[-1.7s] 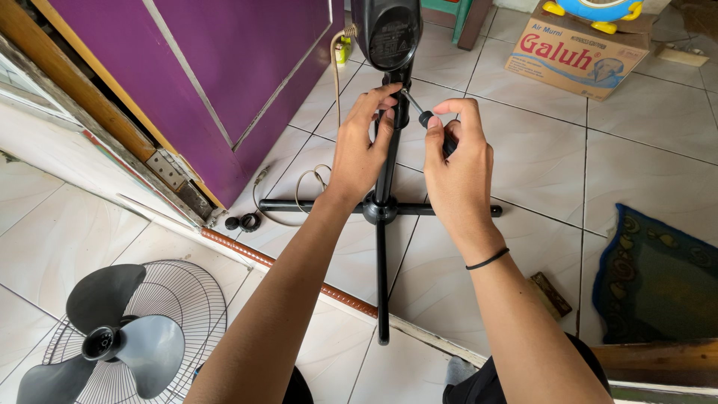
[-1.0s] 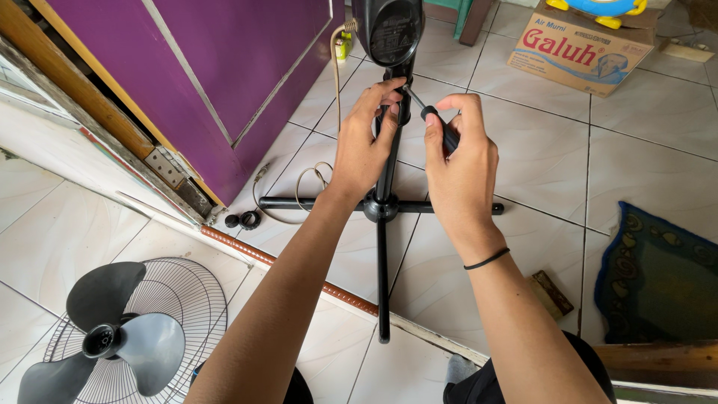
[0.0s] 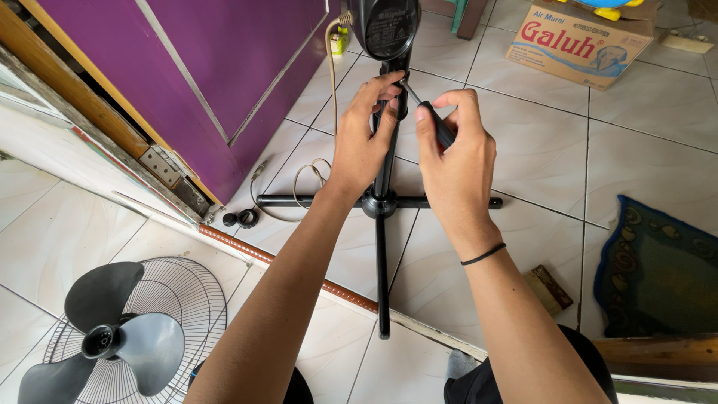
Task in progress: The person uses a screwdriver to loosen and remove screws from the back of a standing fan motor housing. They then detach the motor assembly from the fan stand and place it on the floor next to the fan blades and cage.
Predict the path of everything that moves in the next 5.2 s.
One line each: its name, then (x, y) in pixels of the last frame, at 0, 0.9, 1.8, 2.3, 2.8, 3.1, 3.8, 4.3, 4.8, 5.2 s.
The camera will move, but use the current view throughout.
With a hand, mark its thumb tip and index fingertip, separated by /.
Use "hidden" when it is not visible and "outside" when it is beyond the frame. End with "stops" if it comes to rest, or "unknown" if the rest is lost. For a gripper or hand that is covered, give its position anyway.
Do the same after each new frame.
left hand: (398, 100)/(401, 74) (396, 100)/(401, 73) (393, 98)/(400, 75) (391, 98)/(399, 73) (391, 92)/(398, 72) stops

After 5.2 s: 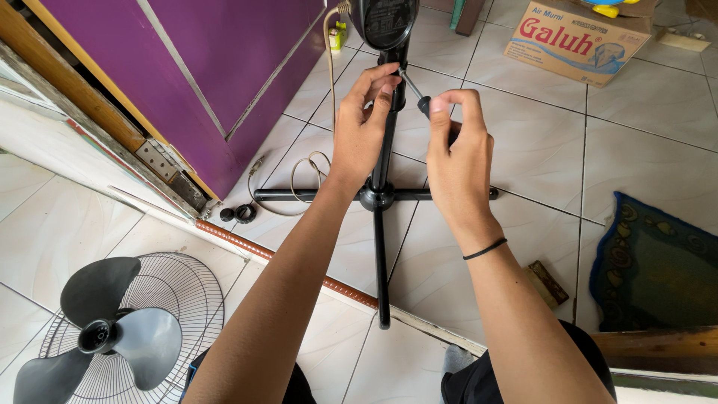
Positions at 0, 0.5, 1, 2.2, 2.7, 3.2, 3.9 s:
right hand: (433, 108)/(438, 107) (429, 108)/(438, 104) (422, 109)/(432, 106) (423, 114)/(437, 108) (421, 112)/(439, 115) (425, 106)/(438, 122) (423, 118)/(440, 117)

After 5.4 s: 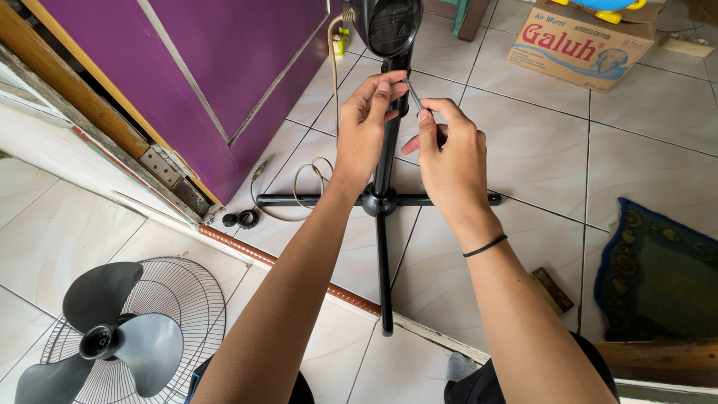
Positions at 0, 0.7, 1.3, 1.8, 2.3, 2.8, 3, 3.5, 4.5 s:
black-handled screwdriver: (426, 116) (426, 115) (426, 116) (421, 114) (420, 113) (415, 112) (413, 113) (412, 112) (438, 101)
right hand: (422, 113)/(419, 106) (422, 109)/(417, 108) (416, 110)/(416, 112) (416, 108)/(416, 113) (413, 109)/(416, 113) (421, 100)/(409, 116) (421, 98)/(405, 118) (421, 101)/(407, 125) (421, 102)/(422, 110)

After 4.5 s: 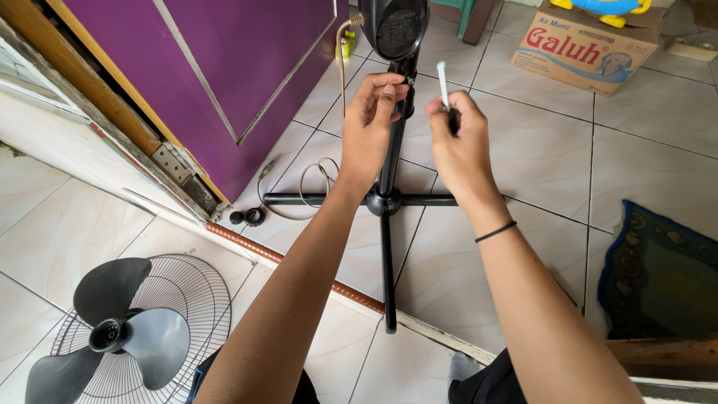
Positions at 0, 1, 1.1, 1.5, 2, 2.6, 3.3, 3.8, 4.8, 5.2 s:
black-handled screwdriver: (448, 104) (443, 108) (442, 127) (441, 219) (456, 277) stops
black fan motor housing: (395, 27) (395, 27) (395, 27) (395, 27) (395, 27) (395, 27) (395, 27) (395, 27) outside outside
left hand: (391, 85)/(404, 80) (395, 108)/(406, 107) (398, 125)/(409, 123) (394, 182)/(405, 178) (388, 201)/(398, 199) (387, 195)/(396, 192) (379, 114)/(390, 104) (386, 88)/(388, 72) (411, 113)/(401, 86) (417, 112)/(401, 91)
right hand: (428, 105)/(428, 113) (440, 111)/(429, 111) (437, 130)/(428, 130) (431, 205)/(438, 206) (445, 265)/(456, 269) (446, 245)/(461, 244) (457, 117)/(462, 118) (419, 75)/(429, 37) (367, 46)/outside (371, 63)/outside

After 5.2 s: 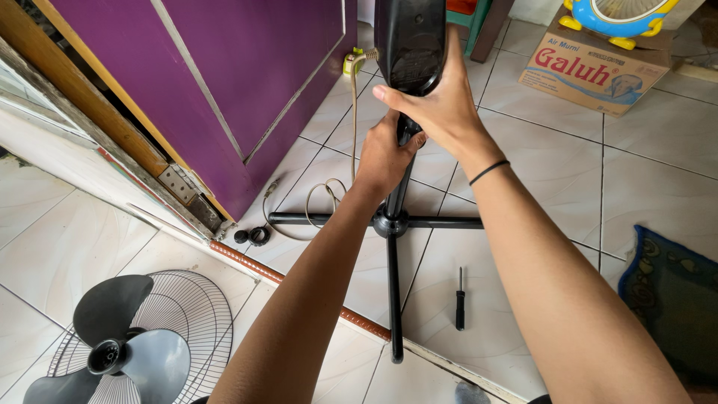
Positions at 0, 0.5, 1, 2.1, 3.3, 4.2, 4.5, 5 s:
left hand: (426, 138)/(409, 116) (429, 135)/(409, 116) (411, 143)/(404, 120) (432, 138)/(407, 122) (408, 127)/(384, 115) (433, 144)/(403, 111) (430, 142)/(405, 115) (429, 144)/(404, 117)
right hand: (380, 93)/(422, 27) (397, 101)/(422, 42) (377, 87)/(425, 39) (422, 15)/(426, 43) (428, 13)/(415, 22) (427, 12)/(416, 15) (426, 12)/(420, 20) (449, 14)/(446, 48)

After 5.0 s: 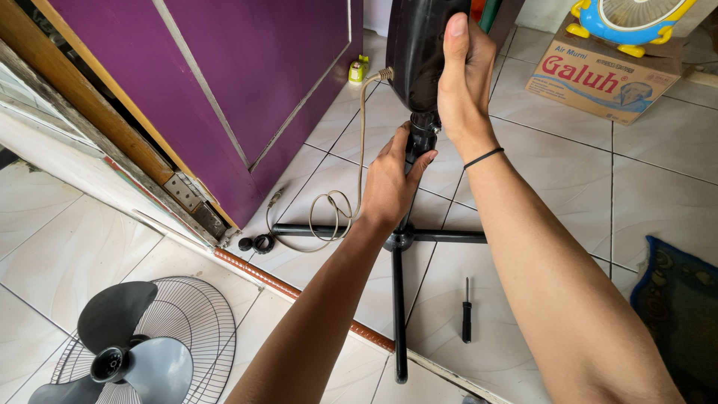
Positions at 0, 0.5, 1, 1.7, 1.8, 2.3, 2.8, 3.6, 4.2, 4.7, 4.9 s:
black fan motor housing: (422, 52) (421, 49) (422, 48) (421, 49) (423, 49) (426, 47) (428, 44) (428, 41) (426, 43) (429, 43) (435, 44)
left hand: (436, 152)/(411, 125) (437, 154)/(409, 124) (437, 155)/(411, 125) (438, 152)/(412, 124) (437, 152)/(413, 124) (439, 154)/(414, 123) (441, 154)/(410, 113) (447, 130)/(429, 103) (446, 130)/(434, 109) (447, 132)/(434, 115) (449, 130)/(437, 119)
right hand: (459, 23)/(455, 56) (442, 18)/(444, 50) (449, 17)/(446, 48) (455, 8)/(453, 45) (467, 5)/(462, 42) (466, 3)/(466, 46) outside/(462, 41) (467, 3)/(460, 47) (465, 1)/(462, 46) outside/(469, 46) outside/(473, 43)

